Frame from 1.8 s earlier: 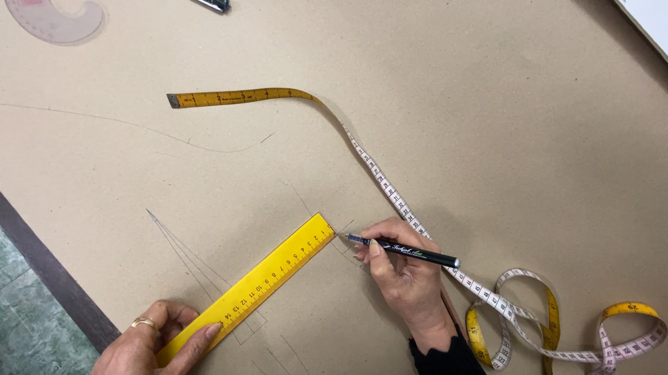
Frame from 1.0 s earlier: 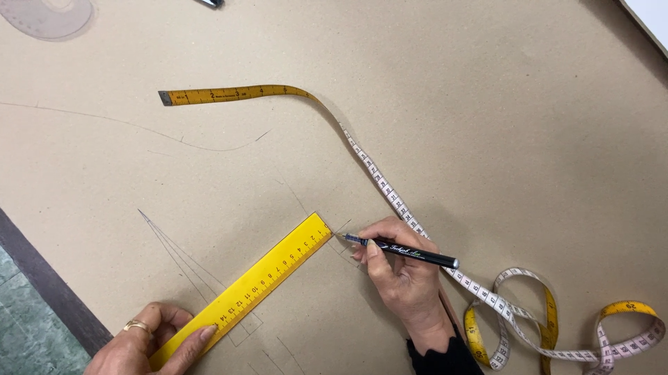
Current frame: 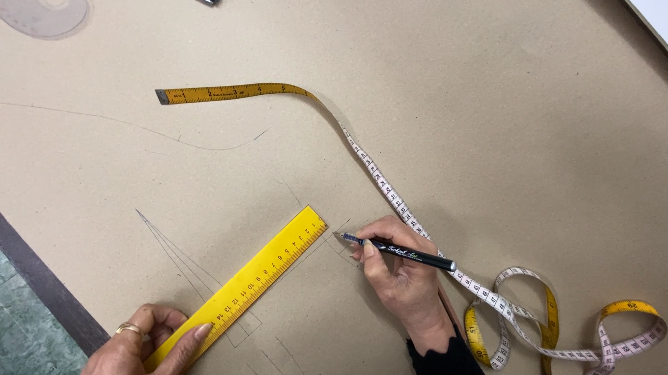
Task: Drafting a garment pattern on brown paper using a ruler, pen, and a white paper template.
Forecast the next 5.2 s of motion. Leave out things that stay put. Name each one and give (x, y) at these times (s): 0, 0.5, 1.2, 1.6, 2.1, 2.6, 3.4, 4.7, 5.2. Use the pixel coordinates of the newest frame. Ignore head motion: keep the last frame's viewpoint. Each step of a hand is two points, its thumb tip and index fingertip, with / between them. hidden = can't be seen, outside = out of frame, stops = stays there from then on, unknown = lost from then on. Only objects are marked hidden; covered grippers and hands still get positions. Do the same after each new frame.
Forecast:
yellow ruler: (197, 329) (197, 330) (204, 323) (167, 242) outside outside hidden hidden hidden
black pen: (398, 251) (397, 251) (415, 247) (532, 368) outside (458, 294) (495, 324) outside outside
yellow and white measuring tape: (459, 277) (459, 277) (459, 277) (459, 277) (459, 277) (459, 277) (493, 298) outside outside
white size 12 paper template with taped dart: hidden hidden outside outside outside outside outside (280, 252) (274, 245)
right hand: (363, 244)/(355, 240) (362, 244)/(354, 242) (385, 241)/(374, 230) (508, 339)/(493, 308) (502, 374)/(520, 355) (453, 313)/(464, 279) (478, 313)/(495, 293) outside outside

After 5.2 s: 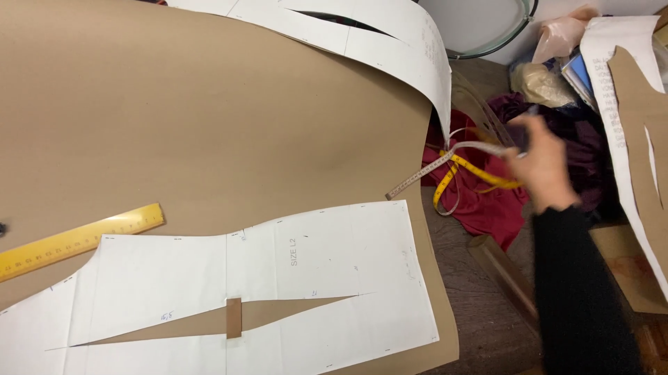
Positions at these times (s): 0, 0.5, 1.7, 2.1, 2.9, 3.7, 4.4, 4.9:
yellow ruler: (63, 246) (63, 246) outside outside stops
black pen: (525, 138) (434, 224) (427, 229) (431, 228) (434, 215) (428, 220) (432, 252) (438, 281)
white size 12 paper template with taped dart: (234, 317) (238, 309) (260, 305) (235, 293) (235, 280) (232, 284) (237, 328) (236, 357)
left hand: (54, 354)/(63, 364) outside (22, 245)/(11, 211) (22, 276)/outside (58, 291)/(8, 269) (42, 275)/(9, 275) (37, 332)/(24, 327) (34, 358)/outside
right hand: (513, 149)/(514, 123) (415, 222)/(423, 214) (414, 225)/(417, 221) (414, 219)/(420, 217) (416, 207)/(423, 204) (410, 218)/(414, 213) (417, 251)/(416, 249) (424, 281)/(422, 278)

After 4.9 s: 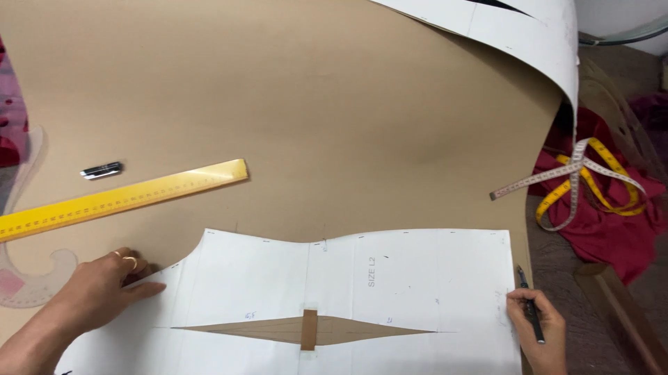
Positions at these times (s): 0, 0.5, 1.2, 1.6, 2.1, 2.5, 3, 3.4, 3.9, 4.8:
yellow ruler: (99, 204) (99, 204) (99, 204) (111, 203) (211, 214) (236, 285) (223, 297) (243, 215) (254, 219) outside
black pen: (530, 306) (542, 310) (613, 168) (530, 154) (543, 185) (378, 281) (390, 273) (482, 255) (461, 254) (243, 313)
white size 12 paper template with taped dart: (309, 329) (312, 326) (312, 111) (372, 19) (402, 73) stops
left hand: (161, 286)/(134, 290) (157, 285)/(146, 287) (47, 98)/(45, 82) (114, 221)/(107, 196) (210, 216)/(218, 203) (303, 289)/(296, 278) (255, 297)/(269, 276) (255, 223)/(269, 205) (263, 225)/(277, 211) outside
right hand: (512, 302)/(510, 299) (521, 303)/(519, 301) (576, 155)/(590, 148) (507, 142)/(520, 137) (521, 167)/(527, 158) (358, 275)/(362, 277) (372, 265)/(375, 263) (475, 243)/(472, 229) (455, 247)/(448, 235) (239, 342)/(215, 324)

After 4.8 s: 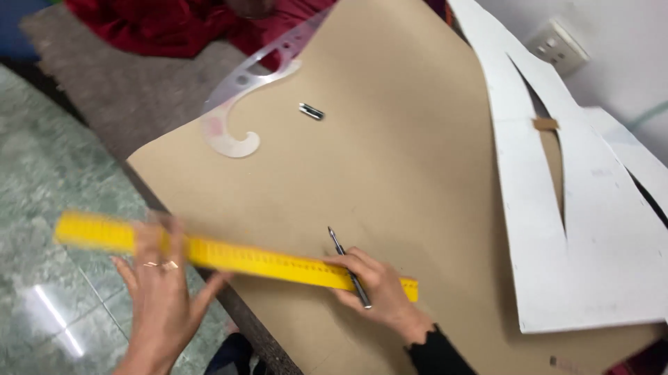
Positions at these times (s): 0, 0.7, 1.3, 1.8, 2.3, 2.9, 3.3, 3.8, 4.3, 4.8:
yellow ruler: (238, 258) (261, 304) (269, 305) (263, 303) (261, 304) (260, 303) (264, 301) (263, 301) (260, 304) (258, 306)
black pen: (350, 268) (368, 223) (372, 219) (379, 214) stops
left hand: (226, 273)/(167, 223) (259, 330)/(247, 303) (265, 336)/(261, 309) (266, 332)/(262, 304) (265, 334)/(262, 304) (260, 329)/(260, 306) (255, 326)/(257, 300) (254, 324)/(256, 300) (254, 325)/(256, 301) (263, 332)/(262, 302)
right hand: (331, 284)/(327, 258) (347, 250)/(348, 216) (351, 246)/(354, 212) (355, 231)/(362, 203) (356, 227)/(359, 202) stops

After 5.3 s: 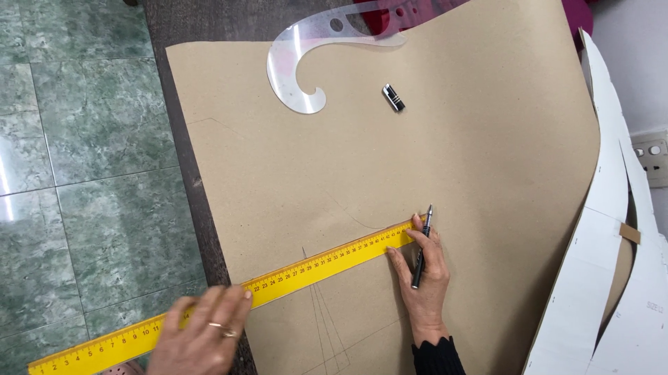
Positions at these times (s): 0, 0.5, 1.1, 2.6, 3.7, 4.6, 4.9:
yellow ruler: (245, 297) (251, 295) (255, 294) (246, 294) (252, 293) (259, 290) (260, 289)
black pen: (423, 248) (421, 250) (378, 251) (420, 213) (350, 266) (365, 261) (429, 305)
left hand: (238, 319)/(249, 293) (294, 330)/(303, 286) (285, 324)/(309, 278) (287, 320)/(307, 276) (288, 319)/(310, 275) (291, 319)/(316, 275) (274, 311)/(300, 279)
right hand: (389, 250)/(404, 231) (389, 253)/(403, 235) (361, 245)/(353, 225) (397, 216)/(392, 225) (327, 259)/(326, 255) (343, 254)/(341, 250) (414, 291)/(409, 285)

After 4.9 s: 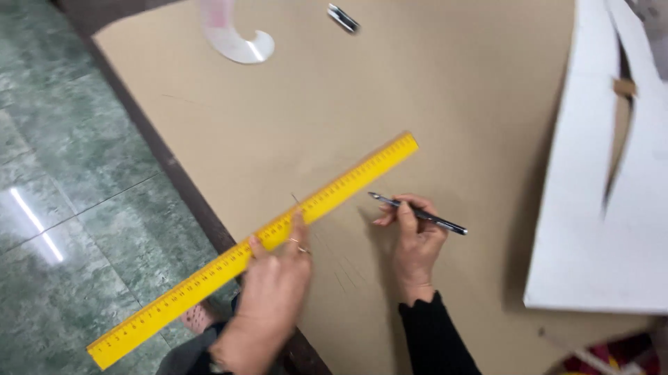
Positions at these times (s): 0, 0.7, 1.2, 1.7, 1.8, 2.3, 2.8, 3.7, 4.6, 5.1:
yellow ruler: (261, 244) (262, 246) (266, 239) (312, 225) (308, 217) (297, 202) stops
black pen: (420, 214) outside outside (398, 350) (388, 335) (457, 367) (434, 337) (435, 337) (434, 335) (429, 324)
left hand: (280, 259)/(296, 225) (261, 261)/(255, 227) (275, 229)/(279, 227) (325, 268)/(335, 239) (333, 293)/(365, 268) (330, 269)/(352, 260) (326, 268)/(351, 256) stops
right hand: (402, 205)/(397, 201) outside outside/(472, 374) (371, 334)/(396, 321) (362, 323)/(390, 309) (451, 349)/(449, 326) (422, 323)/(413, 316) (425, 322)/(410, 318) (423, 319)/(410, 319) (417, 309)/(406, 306)

